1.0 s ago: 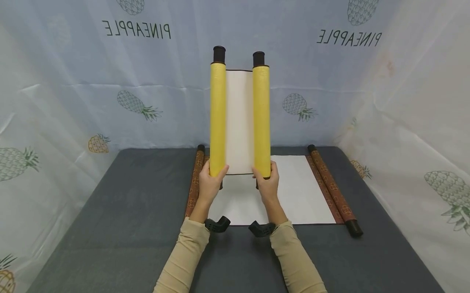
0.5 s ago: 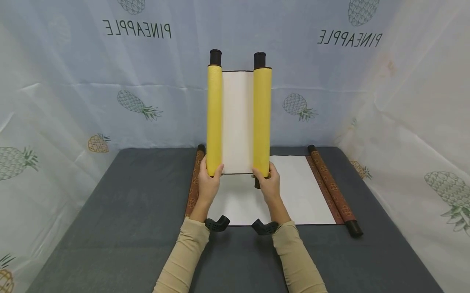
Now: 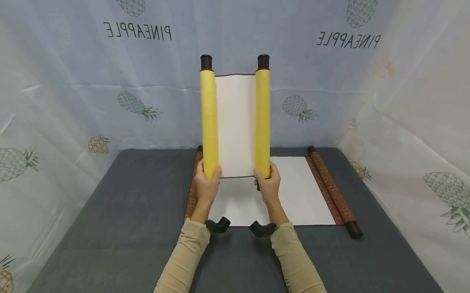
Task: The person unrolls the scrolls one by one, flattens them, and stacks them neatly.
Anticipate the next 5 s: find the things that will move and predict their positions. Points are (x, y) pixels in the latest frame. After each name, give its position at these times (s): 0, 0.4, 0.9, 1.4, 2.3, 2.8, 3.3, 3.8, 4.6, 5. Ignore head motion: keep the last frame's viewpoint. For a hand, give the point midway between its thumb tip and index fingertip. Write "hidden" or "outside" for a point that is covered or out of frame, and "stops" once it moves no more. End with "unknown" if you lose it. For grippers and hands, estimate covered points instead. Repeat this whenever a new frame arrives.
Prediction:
left hand: (213, 162) (212, 163) (210, 162) (205, 159) (198, 159) (196, 159) (199, 160) (195, 160) (195, 163) (192, 162)
right hand: (258, 166) (260, 168) (261, 167) (263, 164) (270, 162) (275, 161) (276, 165) (277, 162) (277, 165) (280, 165)

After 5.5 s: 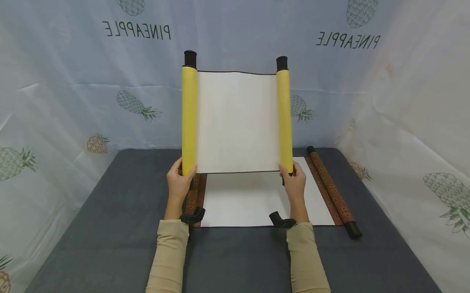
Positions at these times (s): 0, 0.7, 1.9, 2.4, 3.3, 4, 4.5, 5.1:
left hand: (189, 161) (185, 160) (178, 158) (179, 160) (174, 160) (171, 160) (170, 158) (167, 153)
right hand: (284, 162) (284, 163) (291, 160) (290, 164) (297, 161) (299, 163) (302, 161) (309, 161)

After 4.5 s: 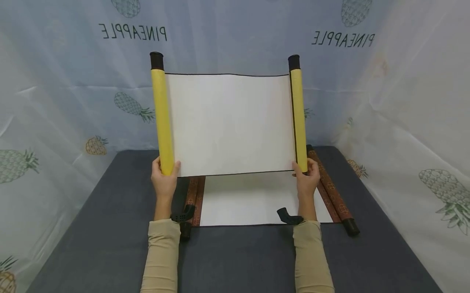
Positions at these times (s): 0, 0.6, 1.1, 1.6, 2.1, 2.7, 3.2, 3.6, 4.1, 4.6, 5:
yellow scroll with black end caps: (231, 123) (233, 121) (234, 123) (233, 127) (232, 125) (230, 129) (231, 131) (233, 131) (234, 131) (234, 132) (237, 134)
left hand: (168, 159) (165, 154) (160, 153) (160, 158) (155, 158) (153, 157) (154, 159) (154, 160) stops
right hand: (299, 160) (306, 160) (307, 162) (310, 163) (313, 162) (311, 164) (314, 164) (317, 164) (319, 164) (322, 164) (324, 165)

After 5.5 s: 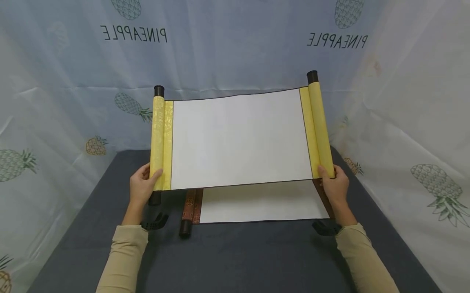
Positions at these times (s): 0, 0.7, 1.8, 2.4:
yellow scroll with black end caps: (239, 138) (242, 162) (246, 184) (246, 185)
left hand: (154, 166) (162, 184) (171, 202) (169, 205)
right hand: (326, 166) (330, 185) (332, 201) (326, 212)

